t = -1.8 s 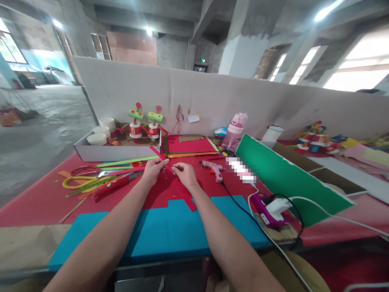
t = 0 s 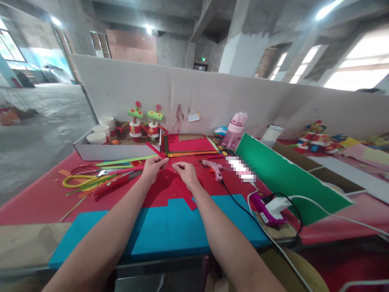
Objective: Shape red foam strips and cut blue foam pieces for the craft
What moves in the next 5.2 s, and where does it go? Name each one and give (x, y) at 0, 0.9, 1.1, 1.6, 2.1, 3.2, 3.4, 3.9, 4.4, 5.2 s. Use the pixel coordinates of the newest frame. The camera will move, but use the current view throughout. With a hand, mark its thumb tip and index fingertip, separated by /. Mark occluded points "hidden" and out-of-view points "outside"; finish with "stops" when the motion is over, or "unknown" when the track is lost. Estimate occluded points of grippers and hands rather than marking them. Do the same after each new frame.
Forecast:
long red foam strip: (171, 166) (168, 163) (168, 163) (168, 163) (168, 164) (170, 166) (170, 166) (169, 163) (165, 161) (164, 159)
right hand: (173, 165)/(171, 167) (172, 164)/(175, 164) (172, 164)/(174, 165) (173, 164)/(177, 168) (174, 164)/(179, 168) (171, 166)/(170, 169) (171, 168)/(172, 170) (171, 167)/(174, 170) (172, 166)/(171, 172) (170, 166)/(169, 167)

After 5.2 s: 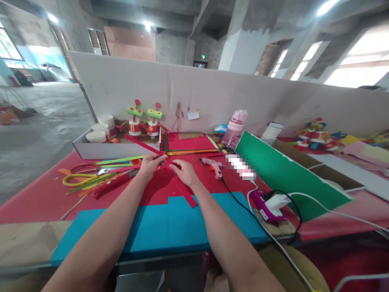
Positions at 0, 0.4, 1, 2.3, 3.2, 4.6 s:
right hand: (170, 164)/(169, 165) (172, 163)/(170, 167) (170, 164)/(173, 159) (172, 164)/(177, 166) (171, 164)/(171, 162) (169, 162)/(172, 166)

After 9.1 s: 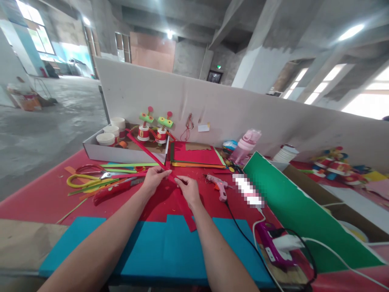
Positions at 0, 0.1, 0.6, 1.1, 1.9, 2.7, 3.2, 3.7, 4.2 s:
long red foam strip: (165, 170) (165, 170) (165, 168) (164, 169) (172, 173) (159, 168) (168, 169) (169, 170) (171, 177)
left hand: (173, 171)/(168, 176) (172, 170)/(167, 176) (171, 169)/(167, 175) (169, 168)/(165, 174) (177, 181)/(171, 185) (162, 165)/(157, 170) (175, 173)/(169, 178) (173, 172)/(169, 176) (176, 175)/(170, 178)
right hand: (175, 178)/(174, 176) (175, 178)/(174, 175) (177, 177)/(176, 175) (178, 176)/(175, 180) (168, 184)/(166, 193) (171, 192)/(174, 203) (180, 172)/(182, 173) (174, 177)/(173, 189) (174, 177)/(169, 186)

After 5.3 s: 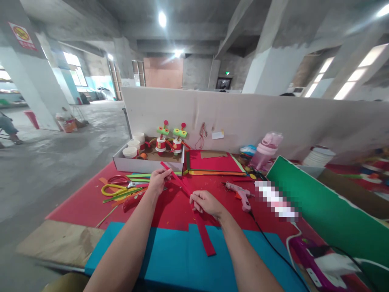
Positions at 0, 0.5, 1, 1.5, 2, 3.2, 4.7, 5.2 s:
long red foam strip: (185, 189) (183, 192) (188, 189) (193, 183) (196, 185) (197, 187) (201, 185) (197, 185)
left hand: (173, 169)/(170, 174) (164, 165)/(162, 169) (181, 176)/(180, 177) (193, 177)/(189, 177) (196, 179)/(191, 193) (197, 183)/(192, 194) (188, 176)/(184, 186) (198, 183)/(195, 194)
right hand: (190, 194)/(192, 204) (190, 197)/(193, 207) (192, 193)/(193, 201) (196, 182)/(197, 191) (201, 180)/(200, 191) (201, 180)/(200, 193) (222, 175)/(219, 188) (201, 180)/(200, 195)

